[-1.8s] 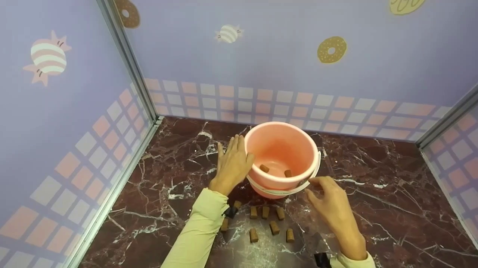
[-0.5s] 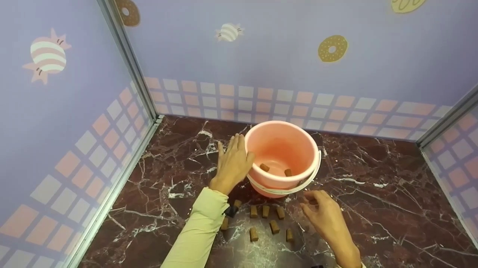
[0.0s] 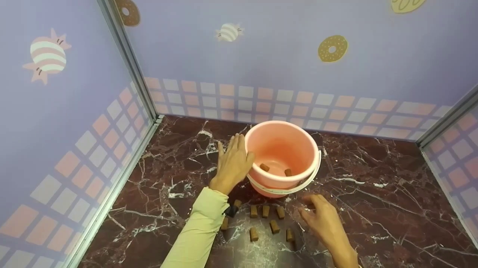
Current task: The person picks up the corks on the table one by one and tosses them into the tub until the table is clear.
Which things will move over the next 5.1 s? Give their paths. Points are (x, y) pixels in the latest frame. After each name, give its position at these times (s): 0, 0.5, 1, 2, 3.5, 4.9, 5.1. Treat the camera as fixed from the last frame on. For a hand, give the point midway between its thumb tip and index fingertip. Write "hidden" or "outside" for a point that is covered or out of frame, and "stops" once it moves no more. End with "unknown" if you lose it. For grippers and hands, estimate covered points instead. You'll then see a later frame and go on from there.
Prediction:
brown cork: (290, 234) (290, 234) (290, 234) (290, 234) (289, 234) (299, 219) (298, 214)
right hand: (297, 203) (292, 207) (291, 212) (289, 219) (282, 229) (295, 213) (298, 208)

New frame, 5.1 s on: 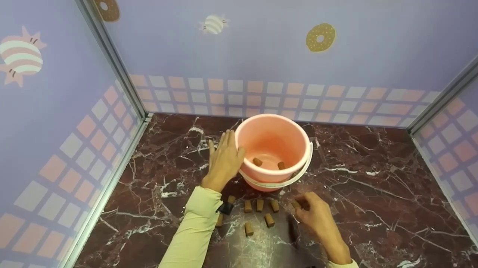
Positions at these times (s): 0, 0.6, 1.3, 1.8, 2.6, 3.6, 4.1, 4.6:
brown cork: (292, 207) (304, 193) (307, 181) (306, 174) (300, 160) (293, 152) (291, 151) (279, 155)
right hand: (292, 200) (300, 189) (306, 179) (305, 172) (297, 157) (290, 149) stops

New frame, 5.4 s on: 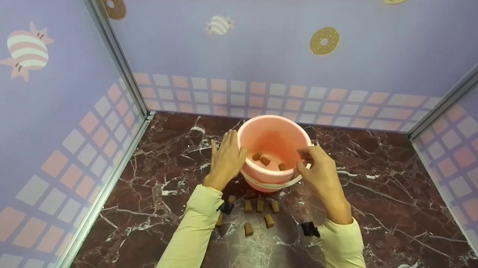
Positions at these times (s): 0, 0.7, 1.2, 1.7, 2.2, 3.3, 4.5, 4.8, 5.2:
right hand: (296, 154) (301, 161) (303, 169) (301, 176) (297, 180) (290, 189) (282, 193) (281, 194) (277, 195)

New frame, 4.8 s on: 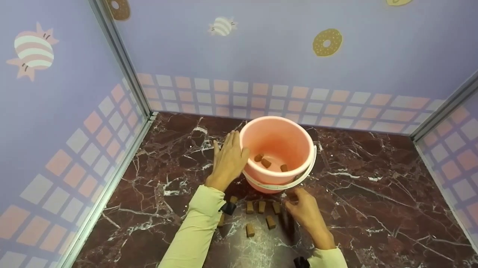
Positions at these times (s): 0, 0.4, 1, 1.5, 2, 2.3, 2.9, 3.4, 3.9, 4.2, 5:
brown cork: (276, 207) (276, 207) (276, 207) (276, 207) (276, 206) (276, 206) (278, 205) (279, 205) (283, 204) (285, 202) (293, 195)
right hand: (283, 195) (279, 196) (274, 198) (273, 200) (271, 201) (271, 201) (275, 201) (278, 203) (282, 202) (283, 198) (291, 192)

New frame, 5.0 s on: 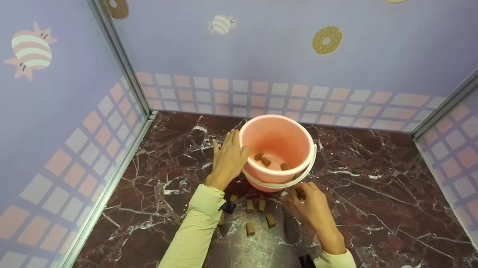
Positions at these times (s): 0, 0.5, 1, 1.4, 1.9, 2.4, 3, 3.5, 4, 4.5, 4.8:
brown cork: (293, 194) (298, 190) (302, 184) (302, 178) (304, 168) (300, 159) (295, 155) (279, 155) (264, 154) stops
right hand: (291, 190) (296, 186) (300, 182) (302, 176) (302, 165) (299, 155) (294, 151) (295, 153) (294, 151) (299, 140) (299, 136)

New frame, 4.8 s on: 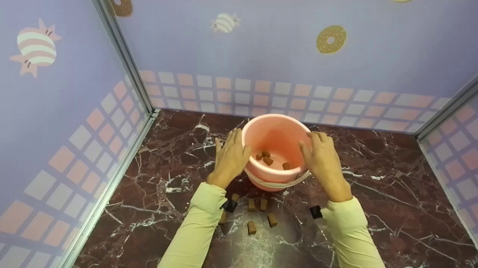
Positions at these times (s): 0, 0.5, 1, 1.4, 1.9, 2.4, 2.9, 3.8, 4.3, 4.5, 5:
left hand: (241, 133) (241, 133) (241, 133) (241, 132) (232, 129) (226, 134) (227, 146) (225, 173) (220, 186) (220, 190) (219, 195)

